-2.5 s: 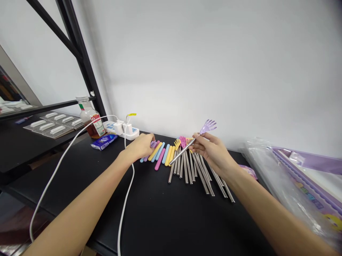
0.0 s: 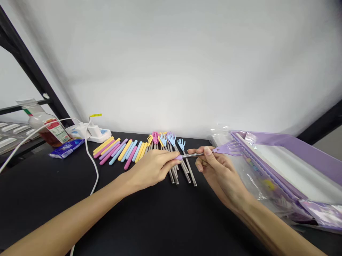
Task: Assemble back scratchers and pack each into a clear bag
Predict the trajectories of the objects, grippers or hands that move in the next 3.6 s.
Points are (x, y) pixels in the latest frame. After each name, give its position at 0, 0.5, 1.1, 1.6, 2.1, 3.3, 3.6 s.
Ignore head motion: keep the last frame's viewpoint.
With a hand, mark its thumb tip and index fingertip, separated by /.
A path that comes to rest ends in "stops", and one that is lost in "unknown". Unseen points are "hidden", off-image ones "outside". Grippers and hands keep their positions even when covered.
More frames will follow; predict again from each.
purple back scratcher claw with telescopic metal rod: (208, 152) (192, 147) (193, 160) (191, 165) (192, 169) (194, 167) (194, 162)
purple plastic handle: (175, 159) (159, 151) (162, 160) (168, 161) (169, 164) (167, 164) hidden
left hand: (179, 161)/(179, 165) (167, 154)/(166, 153) (173, 163)/(165, 171) (171, 162)/(170, 159) (170, 163)/(172, 162) (170, 165)/(165, 165) (176, 159)/(173, 163)
right hand: (204, 148)/(198, 155) (216, 138)/(208, 136) (203, 163)/(196, 165) (194, 165)/(197, 177) (194, 169)/(197, 183) (198, 170)/(196, 171) (197, 163)/(195, 168)

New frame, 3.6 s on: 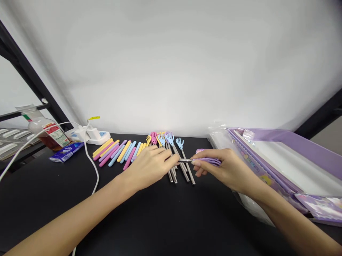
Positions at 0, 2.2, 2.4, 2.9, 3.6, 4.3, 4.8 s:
purple back scratcher claw with telescopic metal rod: (191, 161) (255, 133) (250, 126) (250, 128) (226, 134) (213, 139) (206, 141)
left hand: (173, 158)/(171, 162) (149, 147)/(145, 150) (152, 149)/(150, 151) (157, 151)/(153, 152) (175, 150)/(169, 153) (164, 151)/(157, 153) (163, 151)/(161, 152)

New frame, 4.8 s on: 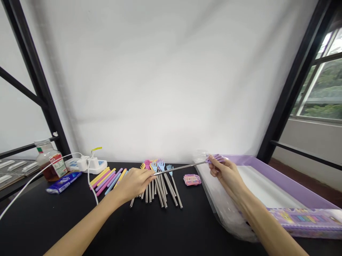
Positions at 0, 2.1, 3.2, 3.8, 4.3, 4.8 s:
purple back scratcher claw with telescopic metal rod: (187, 166) (188, 164) (186, 168) (172, 154) (182, 160) (186, 163)
purple plastic handle: hidden hidden (161, 177) (160, 190) (194, 202) (198, 207)
left hand: (155, 176)/(154, 177) (154, 174)/(151, 175) (166, 179)/(162, 183) (169, 175)/(171, 178) (198, 183)/(194, 184) (201, 187)/(199, 188)
right hand: (208, 156)/(210, 163) (213, 155)/(218, 162) (193, 161)/(192, 168) (194, 170)/(190, 166) (213, 183)/(213, 178) (218, 175)/(211, 166)

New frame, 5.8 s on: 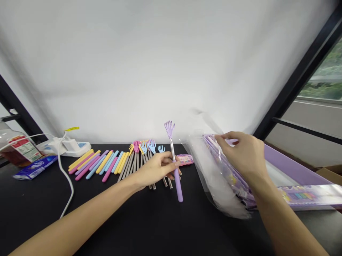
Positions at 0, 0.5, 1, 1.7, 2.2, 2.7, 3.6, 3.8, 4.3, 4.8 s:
purple back scratcher claw with telescopic metal rod: (171, 141) (137, 134) (129, 132) (158, 138) (161, 173) (165, 173) (157, 159) (150, 156) (134, 154) (133, 149)
purple plastic handle: (178, 185) (156, 176) (149, 163) (193, 152) (196, 164) (200, 163) (193, 159) (183, 161) (167, 170) (168, 167)
clear plastic bag: (224, 141) (174, 183) (149, 163) (136, 165) (139, 164) (140, 165) (138, 157) (135, 157) (137, 157) (134, 152)
left hand: (186, 164)/(181, 166) (151, 152)/(157, 157) (146, 145)/(148, 149) (135, 147)/(129, 136) (144, 154)/(141, 141) (145, 160)/(144, 143) (143, 152)/(144, 145) (142, 151)/(142, 144) (148, 153)/(148, 149) (154, 158)/(155, 156)
right hand: (215, 137)/(217, 142) (159, 156)/(164, 163) (154, 168)/(155, 166) (186, 152)/(183, 154) (189, 167)/(186, 165) (194, 165)/(192, 167) (186, 159)/(183, 160) (179, 162)/(176, 159) (167, 172)/(169, 171) (165, 169)/(170, 163)

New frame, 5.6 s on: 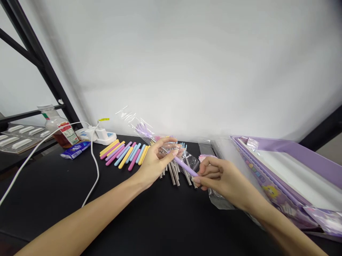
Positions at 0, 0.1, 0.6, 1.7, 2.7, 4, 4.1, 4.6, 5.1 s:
purple back scratcher claw with telescopic metal rod: (155, 141) (153, 137) (155, 136) (158, 139) (159, 138) (177, 142) (176, 141) (174, 131) (179, 137)
purple plastic handle: (186, 167) (183, 163) (184, 165) (185, 168) (182, 169) (184, 183) (184, 182) (182, 173) (182, 179)
clear plastic bag: (161, 142) (163, 147) (166, 146) (168, 151) (170, 154) (178, 152) (178, 152) (177, 143) (180, 142)
left hand: (181, 151)/(179, 142) (185, 155)/(183, 148) (186, 160)/(189, 153) (189, 173)/(191, 152) (186, 165)/(186, 154) (187, 187)/(193, 182) (188, 187)/(195, 169) (187, 168)/(165, 128) (186, 166)/(167, 128)
right hand: (192, 181)/(203, 177) (190, 177)/(206, 172) (187, 176)/(195, 177) (191, 184)/(197, 190) (198, 189)/(191, 182) (188, 200)/(199, 196) (188, 199)/(199, 195) (185, 192)/(198, 192) (185, 185)/(204, 188)

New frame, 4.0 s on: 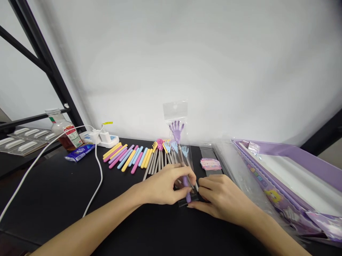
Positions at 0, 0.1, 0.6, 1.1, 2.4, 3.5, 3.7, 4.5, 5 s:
purple back scratcher claw with telescopic metal rod: (179, 145) (179, 144) (177, 135) (181, 141) (199, 149) (198, 157) (196, 157) (196, 158) (195, 160)
purple plastic handle: (186, 186) (186, 185) (185, 176) (184, 182) (189, 187) stops
clear plastic bag: (181, 155) (180, 155) (179, 146) (182, 146) (204, 149) (204, 155) (202, 156) stops
left hand: (190, 190)/(196, 186) (191, 191)/(197, 173) (190, 171)/(168, 132) (189, 169)/(170, 132) (201, 176)/(201, 179) (202, 189)/(191, 195) (201, 189)/(191, 195) (200, 192)/(182, 193) (199, 190)/(190, 196)
right hand: (190, 203)/(202, 199) (190, 203)/(202, 199) (187, 195)/(200, 195) (187, 188)/(206, 191) (196, 149)/(202, 156) (192, 156)/(219, 174) (191, 156)/(218, 174) (190, 157)/(206, 175) (190, 160)/(207, 178)

